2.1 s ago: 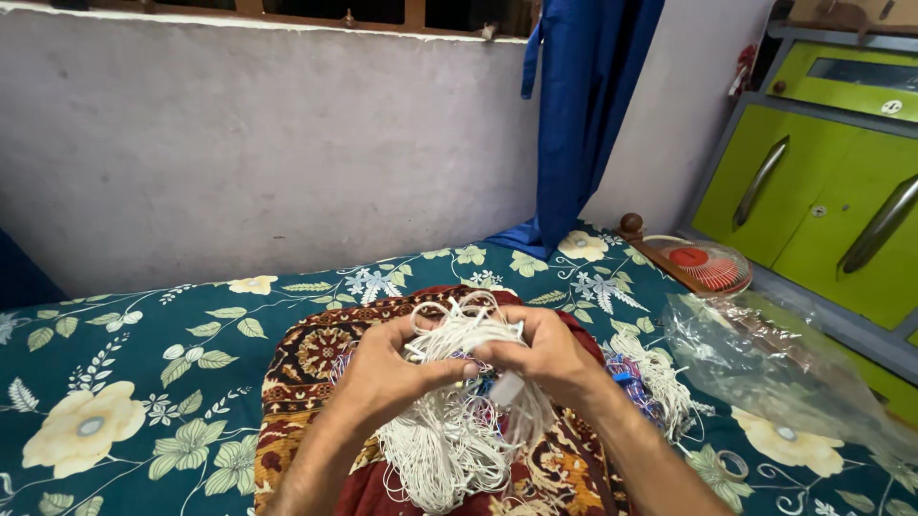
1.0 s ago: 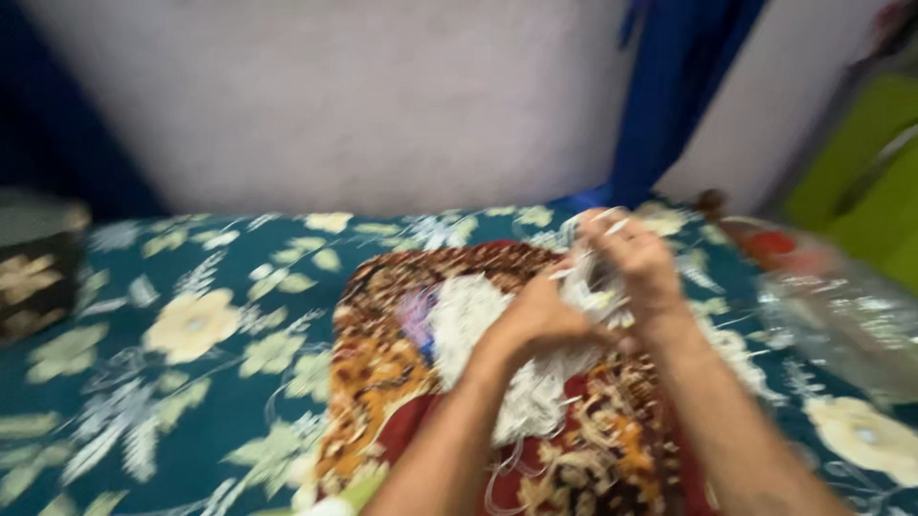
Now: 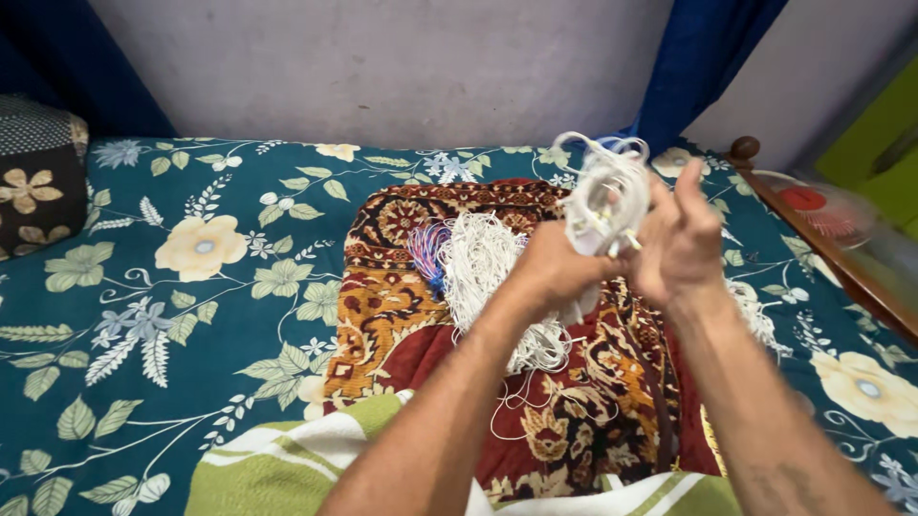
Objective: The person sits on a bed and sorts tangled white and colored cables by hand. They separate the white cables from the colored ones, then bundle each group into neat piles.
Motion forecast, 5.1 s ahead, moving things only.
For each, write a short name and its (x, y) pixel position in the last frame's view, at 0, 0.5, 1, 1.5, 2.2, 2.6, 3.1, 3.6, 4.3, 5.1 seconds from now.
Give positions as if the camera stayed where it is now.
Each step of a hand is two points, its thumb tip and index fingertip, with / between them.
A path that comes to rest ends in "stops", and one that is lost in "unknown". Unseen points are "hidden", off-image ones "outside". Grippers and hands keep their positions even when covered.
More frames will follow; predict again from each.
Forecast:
coiled white string light bundle: (604, 215) (525, 154) (593, 283) (542, 201) (561, 198) (621, 289) (568, 210) (563, 245) (540, 280) (552, 260)
left hand: (625, 269)/(620, 246) (575, 197)/(549, 198) (548, 343)/(535, 307) (512, 246)/(510, 231) (538, 246)/(531, 224) (554, 334)/(562, 299) (602, 210)/(544, 175) (514, 221)/(549, 213) (478, 264)/(527, 255) (527, 246)/(529, 252)
right hand: (700, 163)/(612, 162) (600, 305)/(588, 319) (638, 223)/(628, 218) (570, 272)/(551, 280) (584, 275)/(575, 285) (607, 246)/(597, 246) (584, 210)/(568, 208) (582, 243)/(553, 232) (602, 271)/(541, 257) (585, 286)/(567, 284)

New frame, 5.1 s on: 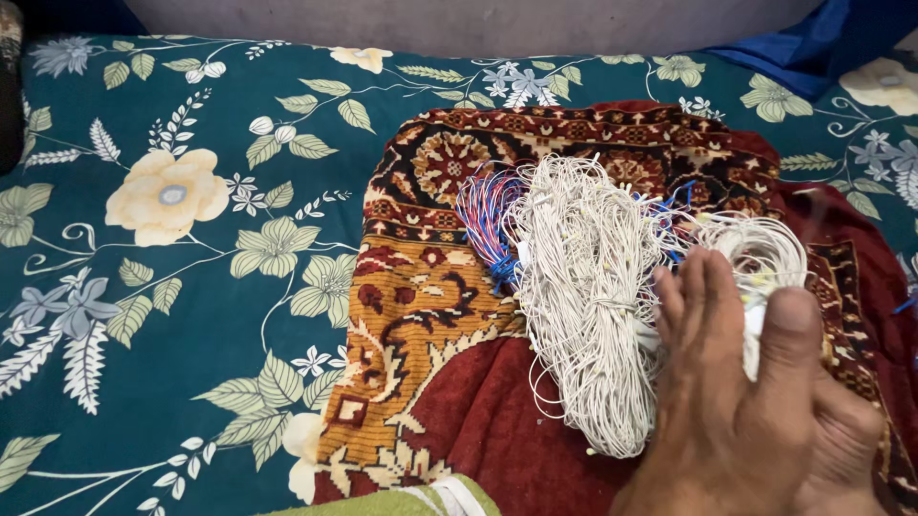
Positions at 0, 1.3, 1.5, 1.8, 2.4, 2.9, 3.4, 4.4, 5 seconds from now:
coiled white string light bundle: (749, 280) (758, 296) (714, 279) (726, 326) (769, 402) (750, 271) (819, 315) (749, 320) (756, 321)
left hand: (790, 291)/(701, 258) (767, 352)/(735, 261) (736, 318)/(699, 237) (714, 377)/(705, 302) (816, 437)/(769, 355) (797, 302)/(728, 240) (648, 268)/(757, 236) (751, 303)/(737, 250) (764, 284)/(764, 243)
right hand: (810, 336)/(732, 305) (859, 322)/(818, 271) (774, 338)/(750, 307) (825, 394)/(796, 377) (775, 377)/(758, 351) (855, 355)/(749, 286) (891, 331)/(826, 270) (797, 369)/(828, 256) (788, 345)/(816, 242)

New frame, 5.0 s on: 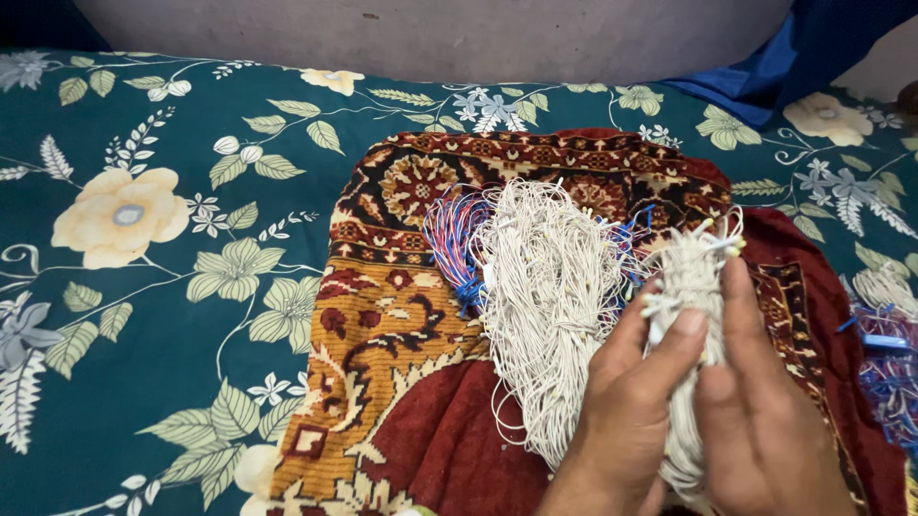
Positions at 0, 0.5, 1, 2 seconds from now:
coiled white string light bundle: (690, 344) outside hidden hidden
left hand: (693, 311)/(698, 271) outside/(865, 166) unknown
right hand: (715, 367)/(740, 270) outside unknown

